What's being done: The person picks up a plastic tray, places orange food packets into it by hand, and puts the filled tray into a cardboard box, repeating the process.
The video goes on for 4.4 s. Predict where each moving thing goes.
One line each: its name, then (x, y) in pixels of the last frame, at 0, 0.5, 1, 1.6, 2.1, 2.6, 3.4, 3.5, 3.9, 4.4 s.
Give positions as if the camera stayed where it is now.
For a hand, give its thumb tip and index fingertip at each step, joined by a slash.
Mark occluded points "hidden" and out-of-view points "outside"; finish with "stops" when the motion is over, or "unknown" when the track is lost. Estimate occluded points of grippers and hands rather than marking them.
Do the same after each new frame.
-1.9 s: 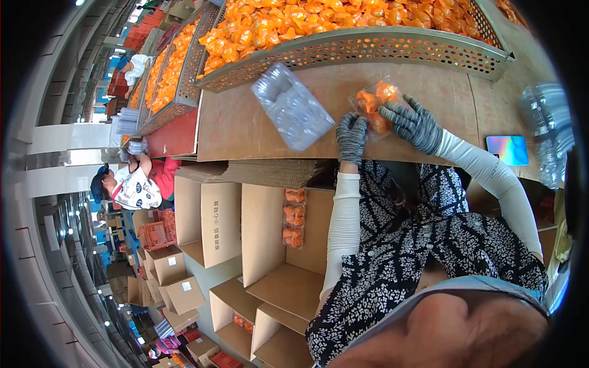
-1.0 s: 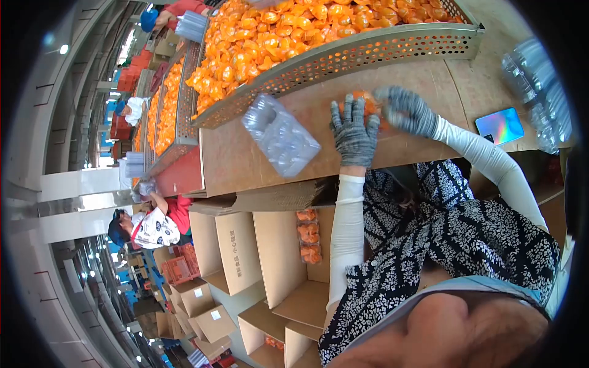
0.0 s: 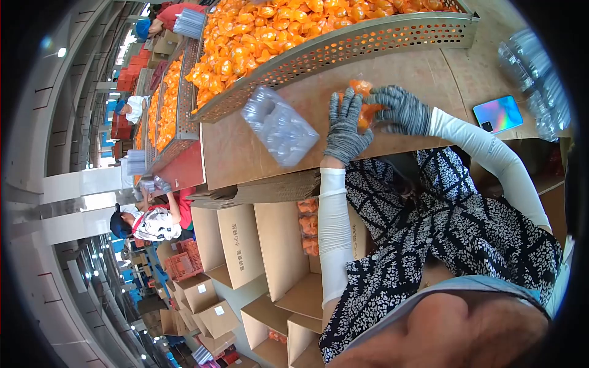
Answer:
clear plastic tray of orange packets: (360, 104) (350, 100) (349, 92) (332, 81) (335, 81) (338, 86) (364, 90) (362, 90) (376, 95) (314, 210)
left hand: (367, 131)/(358, 98) (371, 120)/(356, 101) (363, 112)/(346, 100) (345, 101)/(319, 88) (344, 102)/(316, 87) (331, 88)/(327, 89) (373, 90)/(358, 88) (372, 89)/(360, 85) (384, 100)/(366, 95) (325, 218)/(308, 200)
right hand: (382, 116)/(373, 103) (373, 113)/(359, 98) (370, 107)/(359, 96) (353, 102)/(345, 92) (353, 100)/(343, 94) (358, 104)/(349, 99) (373, 93)/(363, 76) (373, 93)/(361, 77) (403, 78)/(396, 71) (370, 144)/(359, 127)

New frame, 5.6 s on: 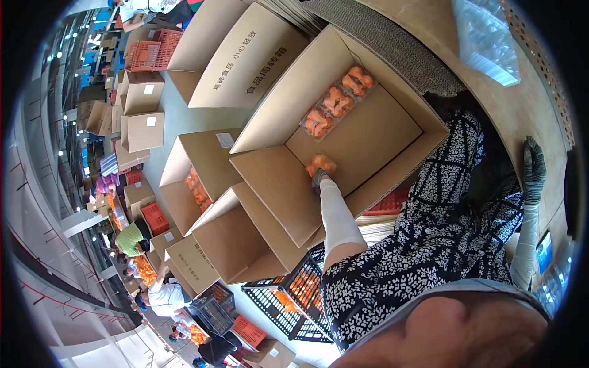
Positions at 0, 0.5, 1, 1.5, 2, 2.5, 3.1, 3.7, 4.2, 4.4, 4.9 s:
clear plastic tray of orange packets: (321, 167) (301, 145) stops
clear plastic clamshell tray: hidden hidden hidden (493, 24) (507, 23) (540, 132) (544, 143) (537, 130) (543, 136) (546, 139) (539, 141)
orange food packet: hidden hidden hidden hidden hidden hidden hidden hidden (563, 151) (540, 145) (532, 141)
left hand: (314, 150)/(313, 150) (311, 149)/(308, 148) (313, 104)/(307, 96) (489, 68)/(466, 31) (483, 67)/(464, 35) (533, 140)/(536, 113) (535, 149)/(541, 141) (528, 135)/(535, 126) (535, 144)/(543, 123) (540, 147)/(541, 117) (532, 158)/(534, 111)
right hand: (528, 151)/(528, 140) (528, 152)/(529, 140) (530, 126)/(534, 117) (499, 75)/(498, 72) unknown

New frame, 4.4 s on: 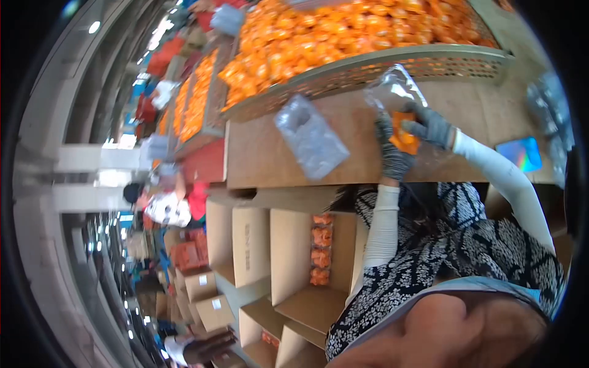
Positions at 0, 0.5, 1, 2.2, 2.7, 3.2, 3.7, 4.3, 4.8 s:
clear plastic clamshell tray: (407, 115) (404, 128) (402, 125) (422, 134) (422, 132) (426, 135) (419, 130) (422, 132) (424, 132)
orange food packet: (404, 132) (405, 134) (403, 136) (429, 153) (414, 143) (420, 144) stops
orange food packet: hidden hidden hidden outside (430, 113) (448, 99) (430, 129) (446, 137) (446, 137)
left hand: (409, 130)/(387, 112) (415, 144)/(378, 120) (414, 143)/(383, 114) (428, 157)/(417, 126) (424, 154)/(401, 127) (424, 153)/(410, 122) (423, 150)/(404, 121) stops
right hand: (405, 124)/(404, 110) (406, 115)/(401, 114) (411, 118)/(404, 111) (439, 18)/(426, 2) (432, 128)/(428, 102) (457, 107)/(442, 86) (435, 144)/(425, 111) (435, 153)/(429, 129) (440, 147)/(435, 130)

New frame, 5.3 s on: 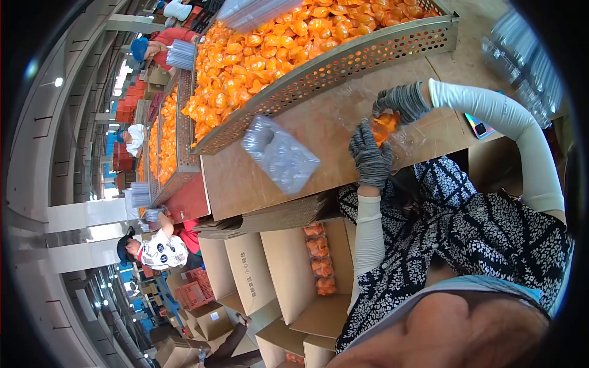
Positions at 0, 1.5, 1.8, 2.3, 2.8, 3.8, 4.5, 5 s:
clear plastic clamshell tray: (381, 124) (364, 128) (364, 127) (359, 129) (359, 133) (361, 128) stops
orange food packet: (378, 133) (358, 125) (358, 126) (355, 126) (353, 126) stops
orange food packet: (387, 122) (379, 129) (379, 130) (377, 130) (374, 127) (375, 123) stops
orange food packet: hidden hidden (328, 7) (390, 98) (385, 152) (376, 150) stops
left hand: (385, 144)/(361, 121) (382, 141)/(371, 123) (382, 152)/(370, 124) (380, 151)/(366, 122) (372, 153)/(366, 119) (394, 161)/(367, 123) (386, 146)/(366, 121) (386, 145)/(365, 120)
right hand: (399, 134)/(379, 117) (355, 39)/(347, 30) (329, 22)/(320, 3) (396, 113)/(387, 79) (391, 164)/(381, 138) (391, 163)/(374, 142) outside outside

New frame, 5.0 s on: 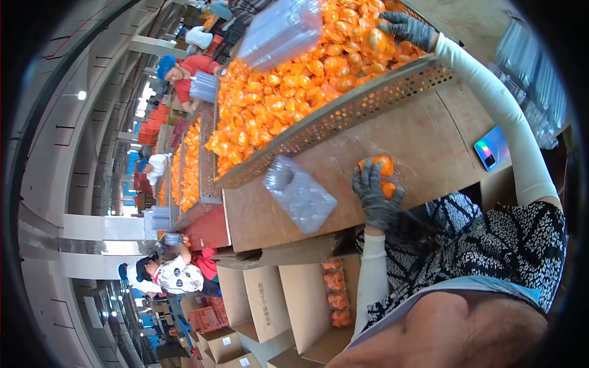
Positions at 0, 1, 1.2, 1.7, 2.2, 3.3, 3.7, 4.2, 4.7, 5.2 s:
clear plastic clamshell tray: (372, 169) (372, 172) (370, 172) (376, 165) (388, 182) (382, 186) (383, 184) (383, 180) (380, 176) (381, 174)
orange food packet: (364, 166) (369, 166) (367, 165) (374, 165) (372, 169) (369, 179) (369, 179) (370, 175) stops
orange food packet: (388, 189) (391, 192) (390, 192) (394, 190) (388, 194) (383, 199) (381, 198) (383, 192) stops
orange food packet: (381, 39) (399, 180) (395, 180) (406, 178) (403, 185) (396, 180) (397, 182) (397, 179) stops
left hand: (397, 186)/(377, 164) (401, 193)/(382, 167) (403, 195)/(382, 169) (407, 190)/(388, 167) (403, 195)/(380, 172) (401, 203)/(365, 184) (397, 200)/(365, 187) (398, 196)/(368, 184) (398, 188)/(372, 187) (397, 193)/(369, 188)
right hand: (377, 26)/(375, 21) (405, 185)/(398, 174) (402, 187)/(395, 174) (357, 145)/(357, 136) (401, 193)/(379, 169) (394, 194)/(386, 168) (399, 198)/(386, 168) (398, 189)/(393, 170) (400, 186)/(395, 179) (404, 194)/(398, 186)

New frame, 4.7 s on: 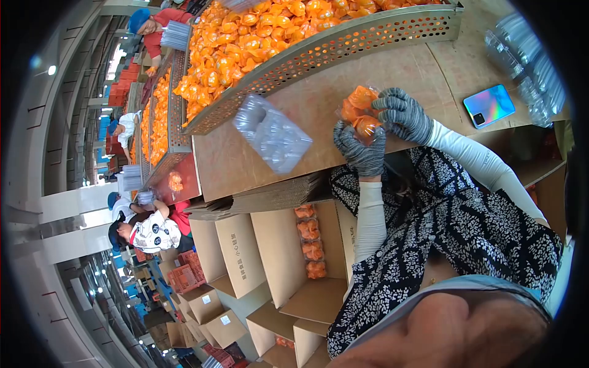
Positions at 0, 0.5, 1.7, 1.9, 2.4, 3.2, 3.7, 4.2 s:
clear plastic clamshell tray: (363, 113) (363, 112) (361, 112) (361, 112) (360, 114) (366, 111) (368, 111) (376, 112)
left hand: (381, 129)/(353, 124) (380, 134)/(349, 127) (347, 122)/(347, 126) (346, 123)/(345, 126) (352, 127)/(352, 132) (343, 121)/(345, 126) (349, 128)/(350, 125) (365, 131)/(362, 129)
right hand: (385, 125)/(379, 116) (389, 135)/(382, 126) (383, 126)/(366, 117) (383, 127)/(367, 117) (385, 126)/(368, 113) (379, 95)/(377, 91) (377, 91)/(373, 80) (375, 139)/(358, 111)

